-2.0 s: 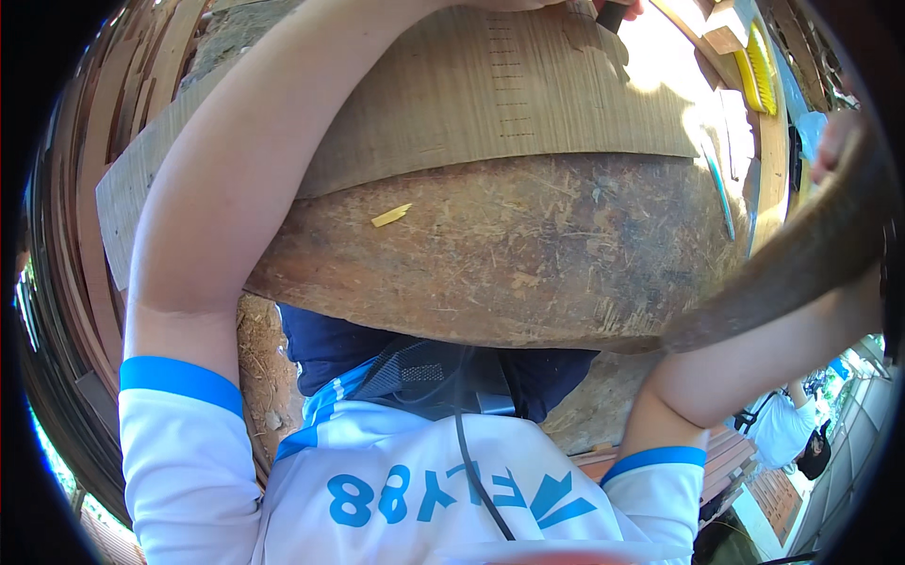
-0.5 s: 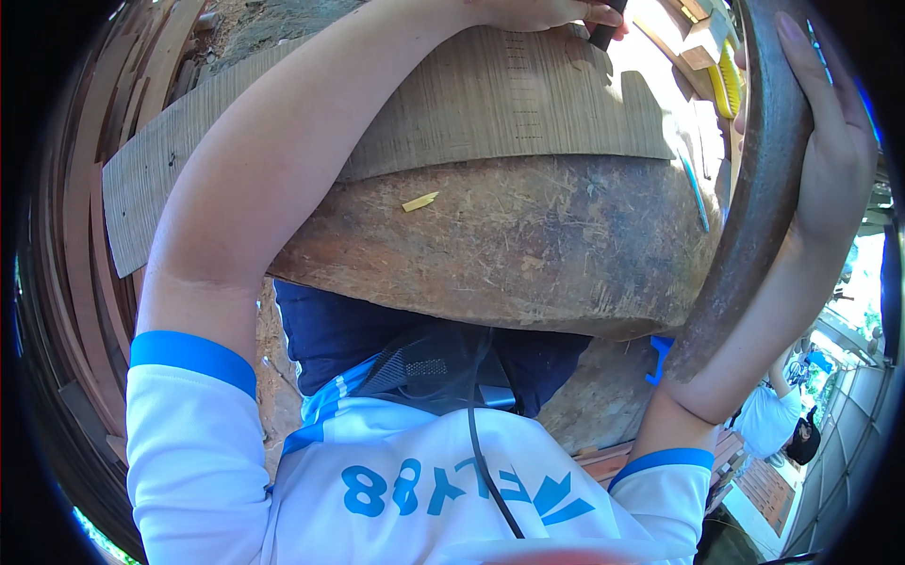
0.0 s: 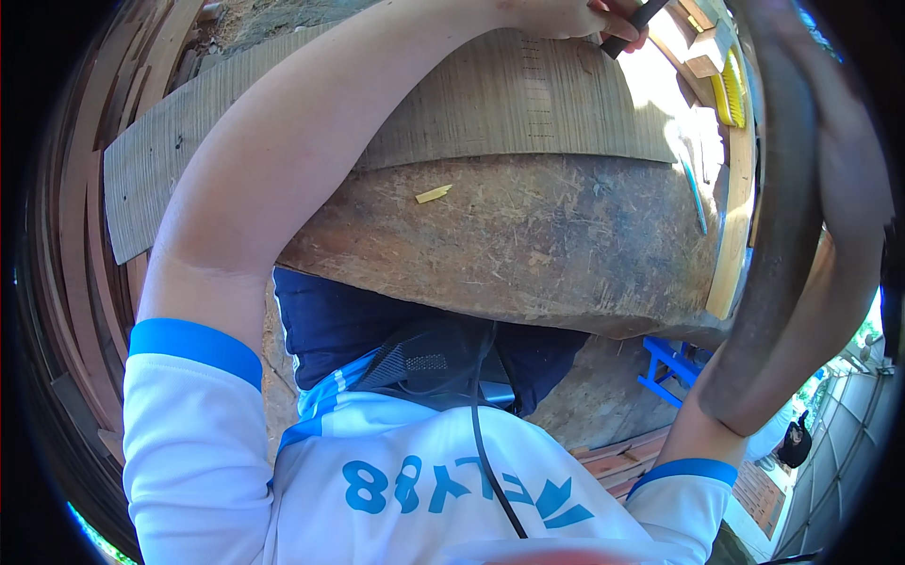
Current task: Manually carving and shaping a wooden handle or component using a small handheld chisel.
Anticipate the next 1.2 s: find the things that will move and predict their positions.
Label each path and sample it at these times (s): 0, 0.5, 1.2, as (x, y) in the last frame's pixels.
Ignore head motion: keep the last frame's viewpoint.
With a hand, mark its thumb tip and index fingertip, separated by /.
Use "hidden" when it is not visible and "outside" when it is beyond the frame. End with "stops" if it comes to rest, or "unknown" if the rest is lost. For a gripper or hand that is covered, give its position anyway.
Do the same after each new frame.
small metal chisel: (636, 20) (620, 11) (602, 42)
long dark wooden mallet stick: (788, 177) (736, 146) (664, 116)

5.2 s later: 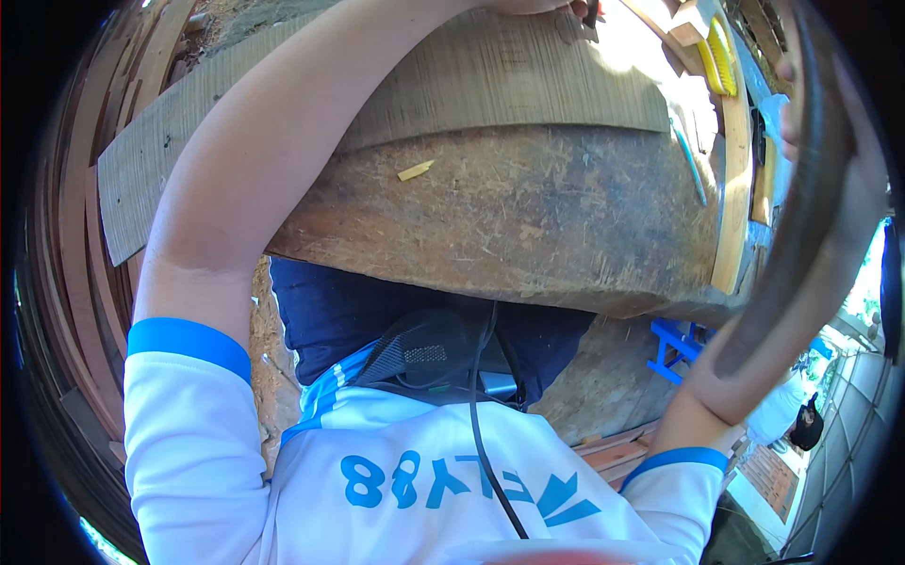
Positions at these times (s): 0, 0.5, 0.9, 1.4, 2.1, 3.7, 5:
small metal chisel: (591, 10) (602, 17) (602, 20) (603, 20) (632, 22) (658, 28) (651, 15)
long dark wooden mallet stick: (823, 148) (678, 94) (675, 95) (676, 92) (693, 102) hidden (820, 158)
left hand: outside (610, 1)/(596, 5) (618, 2)/(599, 10) (615, 6)/(591, 8) (627, 29)/(625, 33) (623, 30)/(638, 41) (642, 34)/(649, 37)

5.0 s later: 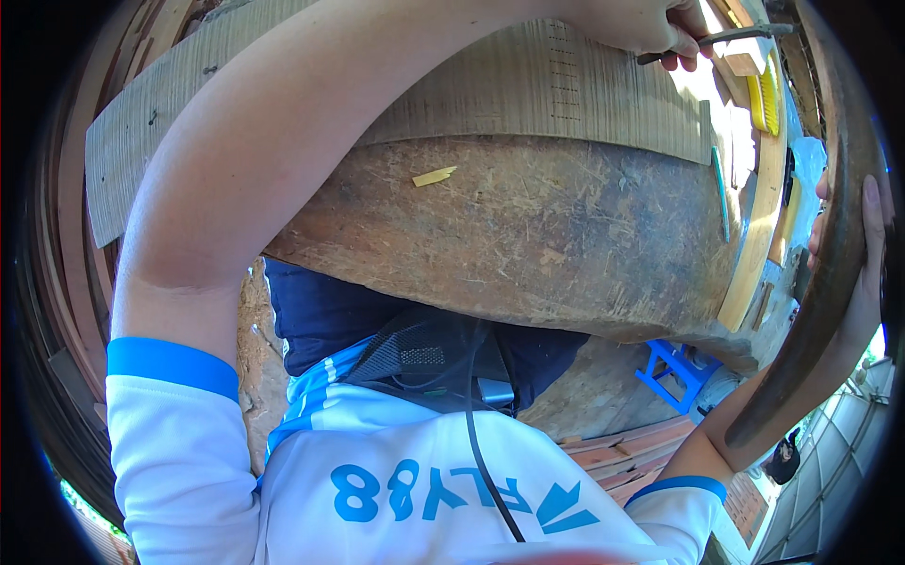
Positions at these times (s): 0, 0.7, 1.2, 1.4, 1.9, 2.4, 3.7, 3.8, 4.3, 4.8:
small metal chisel: (714, 38) (722, 45) (722, 44) (721, 44) (738, 28) (727, 44) (724, 48) (728, 46) stops
long dark wooden mallet stick: (848, 219) (845, 212) (874, 236) (846, 223) (852, 225) (841, 211) (852, 221) (877, 252) (854, 220) (846, 214)
left hand: (703, 56)/(706, 60) (690, 49)/(696, 57) (688, 50)/(695, 58) (684, 51)/(691, 60) (710, 43)/(708, 48) (687, 49)/(693, 53) (685, 56)/(695, 56) (689, 55)/(700, 57) (701, 52)/(698, 55) (684, 51)/(681, 47)
right hand: (878, 242)/(857, 221) (866, 181)/(838, 160) unknown

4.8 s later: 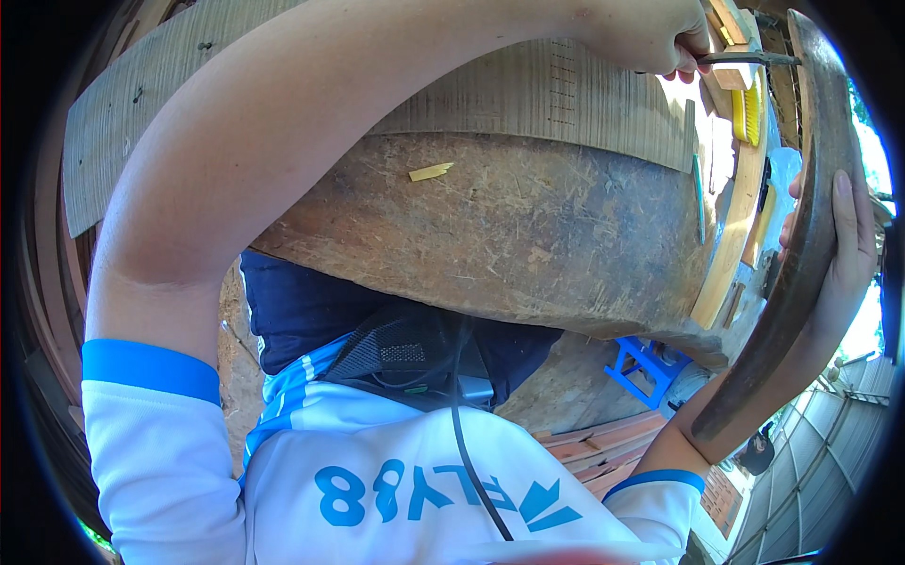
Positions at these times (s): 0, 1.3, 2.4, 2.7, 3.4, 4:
small metal chisel: (717, 58) (717, 63) (714, 58) (717, 57) (723, 66) (687, 30)
long dark wooden mallet stick: (819, 219) (838, 236) (818, 219) (814, 220) (847, 241) (718, 138)
left hand: (674, 64)/(670, 59) (683, 67)/(685, 70) (685, 64)/(684, 68) (686, 62)/(686, 69) (690, 70)/(689, 73) (700, 49)/(685, 57)
right hand: (842, 181)/(817, 167) (855, 210)/(822, 199) (843, 179)/(818, 163) (839, 178)/(812, 156) (854, 195)/(823, 194) (758, 94)/(722, 54)

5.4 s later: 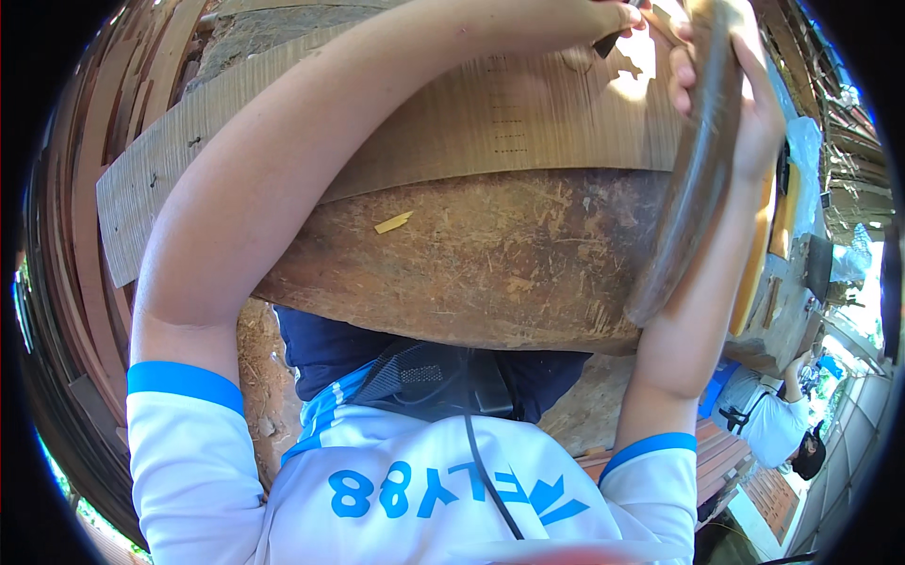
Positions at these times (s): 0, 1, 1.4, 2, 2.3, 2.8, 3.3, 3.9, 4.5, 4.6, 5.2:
small metal chisel: (625, 17) (645, 4) (624, 13) (634, 12) (634, 11) (646, 1) (662, 4) outside (613, 11) (612, 10) (632, 9)
long dark wooden mallet stick: (711, 113) (864, 201) (854, 202) (845, 198) (839, 197) (837, 198) (863, 204) (690, 103) (653, 88) (650, 86) (665, 79)
left hand: (639, 21)/(623, 32) (636, 27)/(608, 25) (636, 19)/(608, 26) (644, 20)/(624, 26) (636, 29)/(611, 28) (635, 25)/(610, 29) (637, 36)/(619, 30) (617, 35)/(604, 38) (612, 41)/(596, 35) (612, 40)/(597, 33) (631, 47)/(606, 38)

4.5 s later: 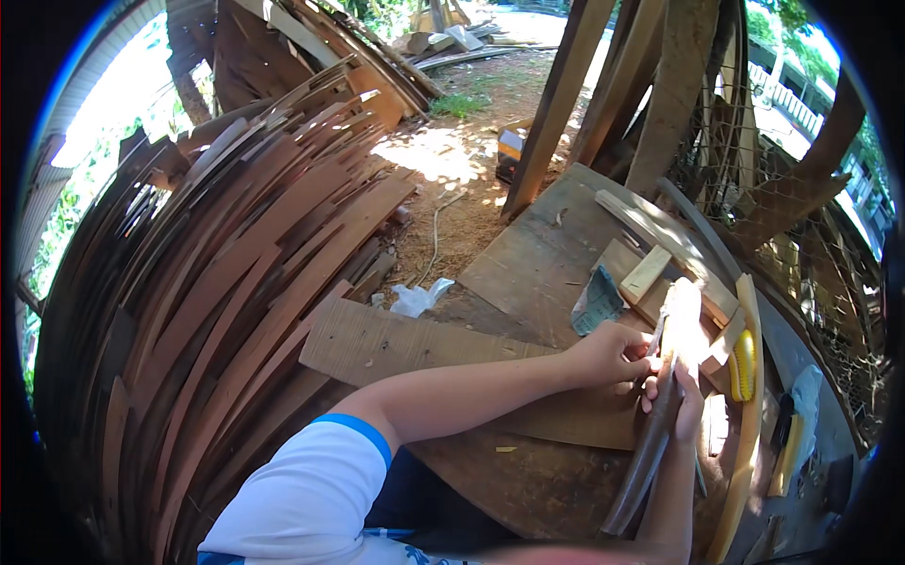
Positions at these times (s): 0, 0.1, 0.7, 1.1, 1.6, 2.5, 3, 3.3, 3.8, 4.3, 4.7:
long dark wooden mallet stick: (670, 393) (669, 392) (680, 384) (677, 384) (669, 382) (666, 382) (667, 381) (660, 379) (679, 387) (683, 381) (684, 377)

